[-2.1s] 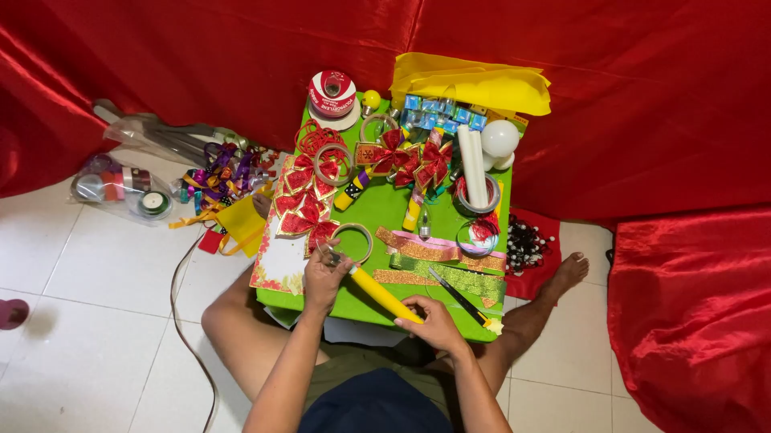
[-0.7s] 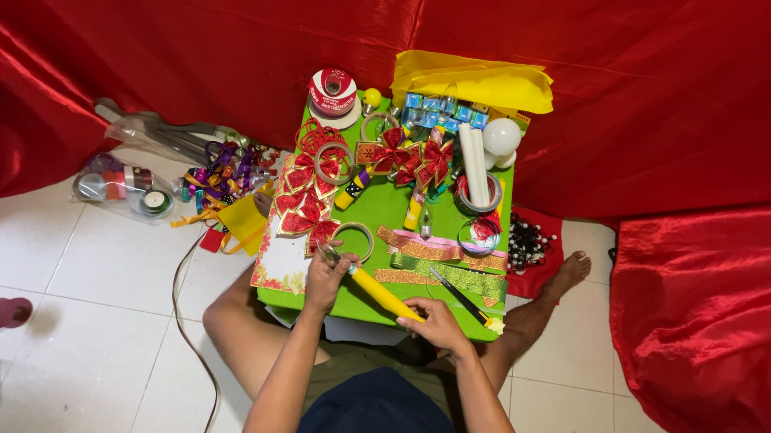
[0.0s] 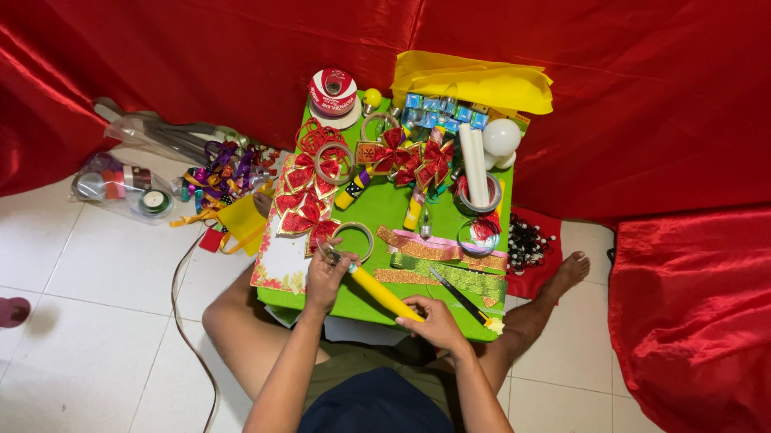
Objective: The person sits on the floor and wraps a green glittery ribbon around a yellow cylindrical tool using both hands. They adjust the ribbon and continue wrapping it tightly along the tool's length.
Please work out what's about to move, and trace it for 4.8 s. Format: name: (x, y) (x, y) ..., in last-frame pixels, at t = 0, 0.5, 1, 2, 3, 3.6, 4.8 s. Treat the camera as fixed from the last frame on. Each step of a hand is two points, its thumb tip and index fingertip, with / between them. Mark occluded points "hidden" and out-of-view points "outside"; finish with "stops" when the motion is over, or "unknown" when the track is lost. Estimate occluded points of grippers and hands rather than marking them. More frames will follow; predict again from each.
yellow cylinder with clear bulb tip: (375, 289) (378, 284) (384, 282) (364, 310) (408, 297) (407, 315) (407, 315)
roll of pale yellow tape: (353, 242) (353, 242) (353, 242) (353, 242) (353, 245) (369, 305) (395, 352)
left hand: (347, 260)/(340, 240) (351, 260)/(340, 234) (347, 259)/(339, 235) (378, 284)/(367, 258) (365, 276)/(359, 263) (349, 332)/(355, 326) (377, 364)/(374, 321)
right hand: (399, 322)/(400, 306) (401, 320)/(401, 301) (402, 318)/(403, 296) (388, 319)/(392, 297) (425, 307)/(432, 292) (410, 327)/(420, 301) (409, 373)/(408, 351)

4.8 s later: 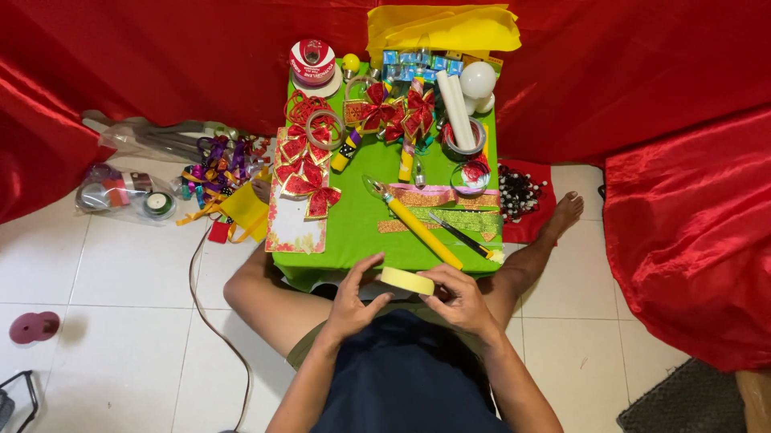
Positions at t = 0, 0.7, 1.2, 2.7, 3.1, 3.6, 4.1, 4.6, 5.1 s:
roll of pale yellow tape: (406, 281) (406, 287) (407, 291) (407, 309) (407, 309) (405, 309) (406, 306) (414, 271) (413, 271)
left hand: (392, 294)/(383, 257) (392, 307)/(390, 270) (397, 299)/(402, 283) (406, 320)/(401, 310) (402, 323)/(389, 315) (401, 321)/(393, 310) (400, 318)/(387, 311) (397, 288)/(393, 277) (392, 282)/(390, 279)
right hand: (421, 295)/(418, 276) (420, 295)/(411, 276) (421, 296)/(411, 279) (415, 310)/(405, 299) (413, 312)/(404, 299) (411, 313)/(402, 300) (412, 312)/(403, 301) (400, 296)/(403, 283) (394, 291)/(396, 282)

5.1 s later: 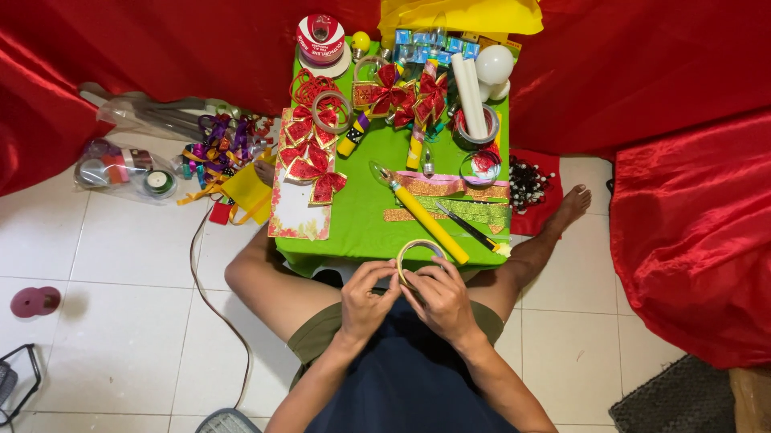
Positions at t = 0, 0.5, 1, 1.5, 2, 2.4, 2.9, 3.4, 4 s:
roll of pale yellow tape: (420, 263) (421, 261) (419, 263) (413, 271) (415, 274) (418, 278) (420, 291) (396, 267) (382, 244)
left hand: (399, 274)/(397, 271) (394, 272)/(393, 264) (397, 271)/(396, 269) (388, 276)/(390, 271) (396, 276)/(395, 275) (396, 277)/(397, 278) (398, 300)/(404, 269) (394, 291)/(393, 268) (362, 257)/(377, 252)
right hand: (400, 283)/(403, 274) (405, 282)/(408, 267) (402, 284)/(405, 270) (408, 286)/(410, 271) (413, 289)/(414, 274) (417, 289)/(417, 275) (426, 293)/(417, 282) (470, 241)/(470, 228) (465, 252)/(465, 236)

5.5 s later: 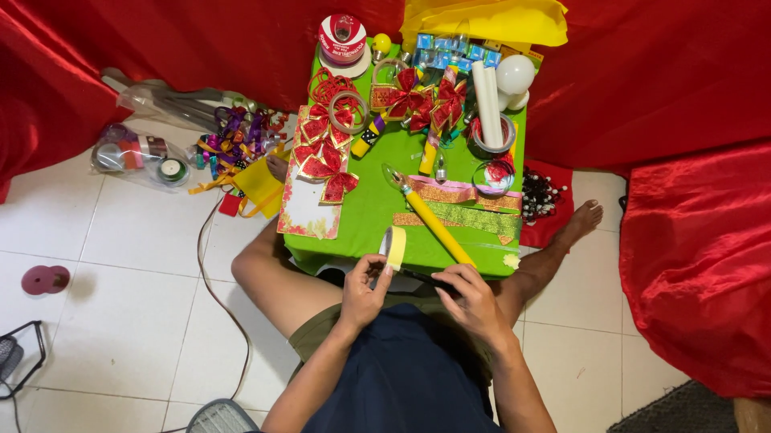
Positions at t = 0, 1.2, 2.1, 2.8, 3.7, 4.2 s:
roll of pale yellow tape: (393, 248) (391, 242) (359, 217) (362, 224) stops
black and yellow snips: (438, 284) (432, 281) (473, 231) stops
small piece of pale yellow tape: hidden hidden (373, 231) (390, 243) (402, 250) (401, 247)
left hand: (389, 267)/(390, 264) (390, 263)/(387, 260) (367, 234)/(365, 228) (389, 244)/(388, 243) (403, 248)/(397, 246) (401, 250)/(395, 247)
right hand: (438, 289)/(433, 278) (437, 287)/(433, 277) (482, 246)/(481, 234) (452, 250)/(451, 245) (443, 247)/(440, 240) (462, 219)/(468, 204)

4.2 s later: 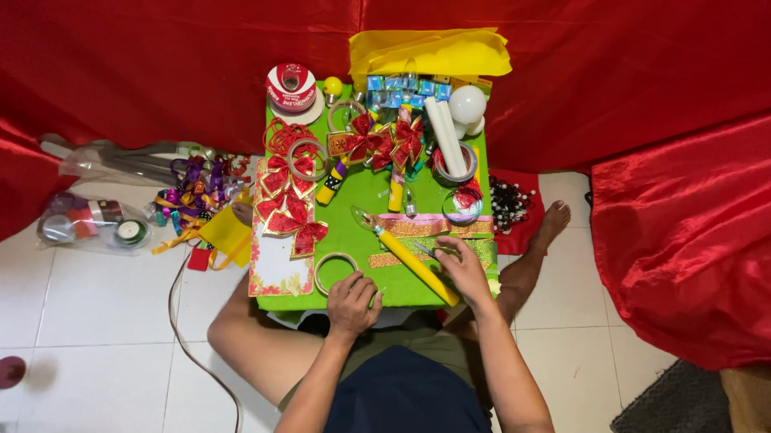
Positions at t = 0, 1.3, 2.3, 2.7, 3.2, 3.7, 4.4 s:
green glittery ribbon: (434, 247) (450, 247) (447, 246) (447, 246) (448, 246) (449, 246) (462, 245)
right hand: (437, 253)/(441, 236) (501, 253)/(502, 247) (500, 245)/(505, 237) (455, 244)/(458, 235) (498, 247)/(503, 246) (511, 246)/(503, 243) (529, 248)/(518, 245)

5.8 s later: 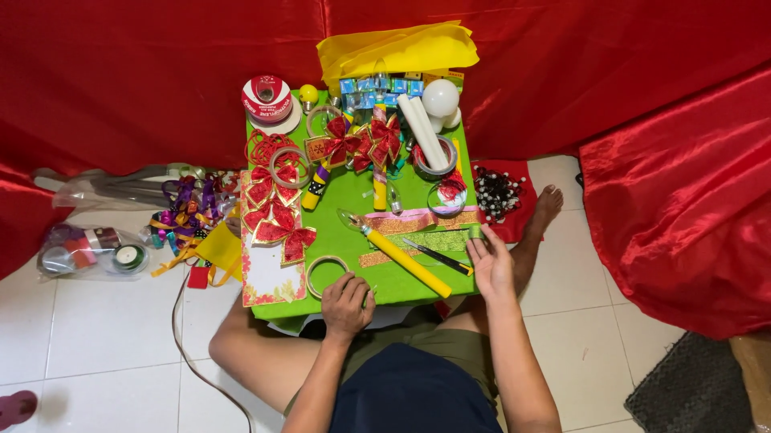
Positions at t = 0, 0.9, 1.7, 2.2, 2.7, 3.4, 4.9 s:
green glittery ribbon: (436, 241) (437, 240) (414, 222) (449, 259) (411, 257) (403, 258) (408, 274)
small piece of pale yellow tape: (373, 289) (373, 288) (372, 290) (371, 291) (359, 292) (386, 308) (392, 306)
left hand: (373, 292)/(368, 289) (372, 292)/(367, 290) (372, 294)/(367, 292) (370, 294)/(366, 293) (359, 295)/(362, 288) (384, 308)/(377, 294) (388, 307)/(381, 299)
right hand: (491, 234)/(486, 226) (490, 240)/(488, 232) (459, 242)/(443, 220) (539, 288)/(510, 262) (445, 295)/(445, 282) (415, 302)/(412, 274) (405, 311)/(402, 305)

